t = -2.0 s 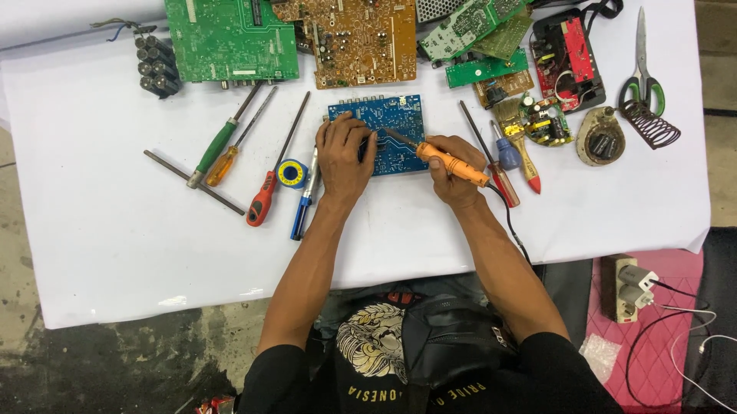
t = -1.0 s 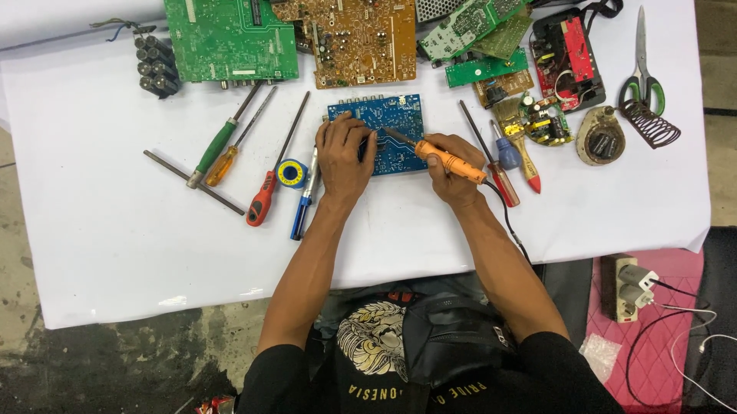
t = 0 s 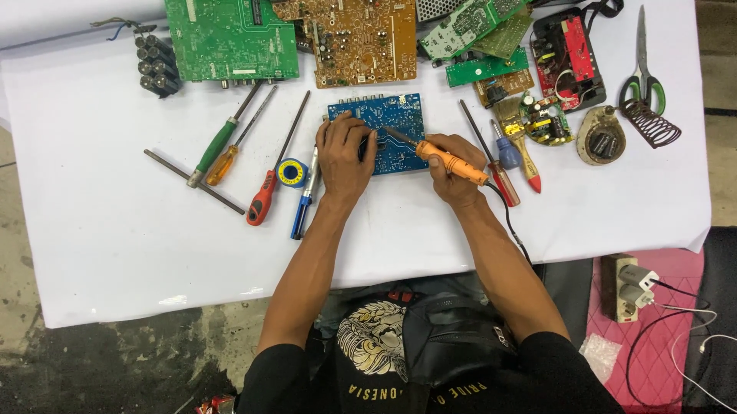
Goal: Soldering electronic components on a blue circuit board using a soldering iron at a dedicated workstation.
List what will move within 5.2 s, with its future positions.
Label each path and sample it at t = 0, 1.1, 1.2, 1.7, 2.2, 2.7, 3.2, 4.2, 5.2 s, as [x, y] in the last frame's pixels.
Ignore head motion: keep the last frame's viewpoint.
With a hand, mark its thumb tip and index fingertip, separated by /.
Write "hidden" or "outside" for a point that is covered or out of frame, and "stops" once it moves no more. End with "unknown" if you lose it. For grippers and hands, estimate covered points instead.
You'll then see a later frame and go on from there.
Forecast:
orange soldering iron: [443, 160] [442, 159] [442, 158] [445, 159] [451, 151] [441, 153] [422, 152] stops
left hand: [374, 130]/[369, 133] [373, 131]/[369, 133] [374, 131]/[369, 133] [374, 130]/[369, 134] [368, 129]/[367, 128] [355, 128]/[354, 128] stops
right hand: [431, 153]/[427, 138] [429, 151]/[426, 137] [429, 151]/[426, 136] [431, 151]/[428, 136] [439, 145]/[436, 128] [430, 148]/[429, 129] [409, 145]/[407, 129] [407, 152]/[406, 134] [406, 152]/[404, 134]

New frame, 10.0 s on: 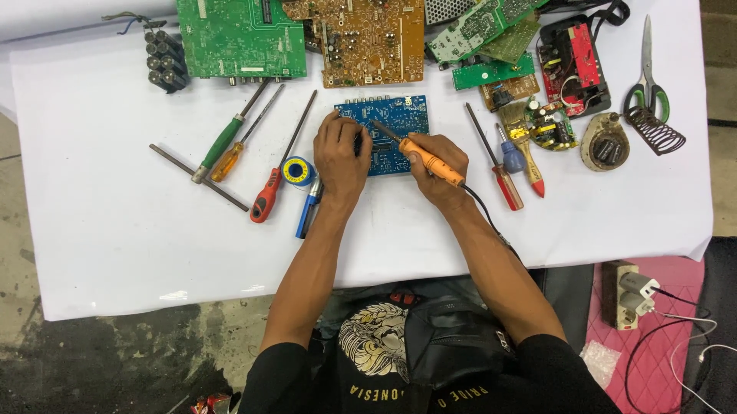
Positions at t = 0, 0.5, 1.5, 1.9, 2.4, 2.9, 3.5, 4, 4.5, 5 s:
orange soldering iron: [425, 158] [424, 161] [465, 134] [470, 132] [467, 135] [455, 141] [454, 140] [452, 145] [447, 147] [447, 148]
left hand: [363, 129]/[360, 130] [364, 130]/[360, 130] [372, 131]/[371, 129] [379, 134]/[378, 131] [375, 130]/[374, 127] [374, 125]/[372, 125] stops
right hand: [410, 151]/[409, 136] [411, 150]/[408, 137] [464, 126]/[450, 112] [466, 125]/[459, 108] [458, 130]/[457, 110] [444, 133]/[444, 115] [442, 133]/[441, 117] [439, 135]/[437, 122] [434, 137]/[432, 126] [433, 139]/[432, 127]

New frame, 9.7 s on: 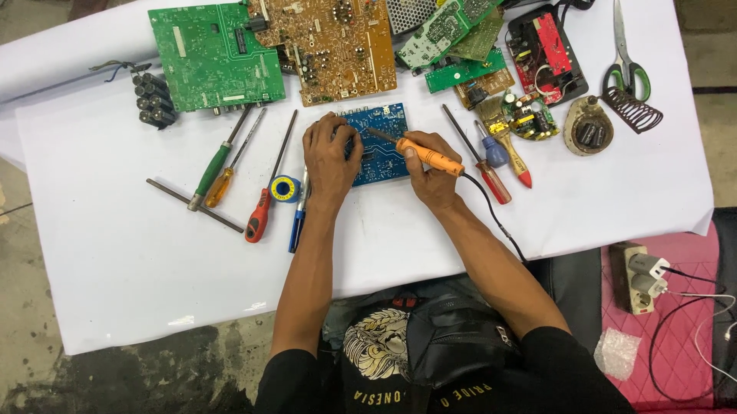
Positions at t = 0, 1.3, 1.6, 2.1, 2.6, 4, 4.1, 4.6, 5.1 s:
orange soldering iron: [423, 153] [423, 153] [421, 153] [434, 146] [407, 162] [425, 141] [426, 143] [425, 138] [420, 146]
left hand: [356, 135]/[354, 134] [356, 135]/[353, 134] [356, 135]/[353, 134] [352, 132]/[350, 133] [375, 157]/[375, 155] [340, 141]/[341, 137] stops
right hand: [408, 145]/[405, 134] [407, 146]/[405, 135] [407, 146]/[404, 135] [420, 143]/[417, 123] [390, 158]/[388, 147] [414, 141]/[417, 120] [416, 144]/[418, 121] [412, 138]/[412, 116] [402, 145]/[402, 128]

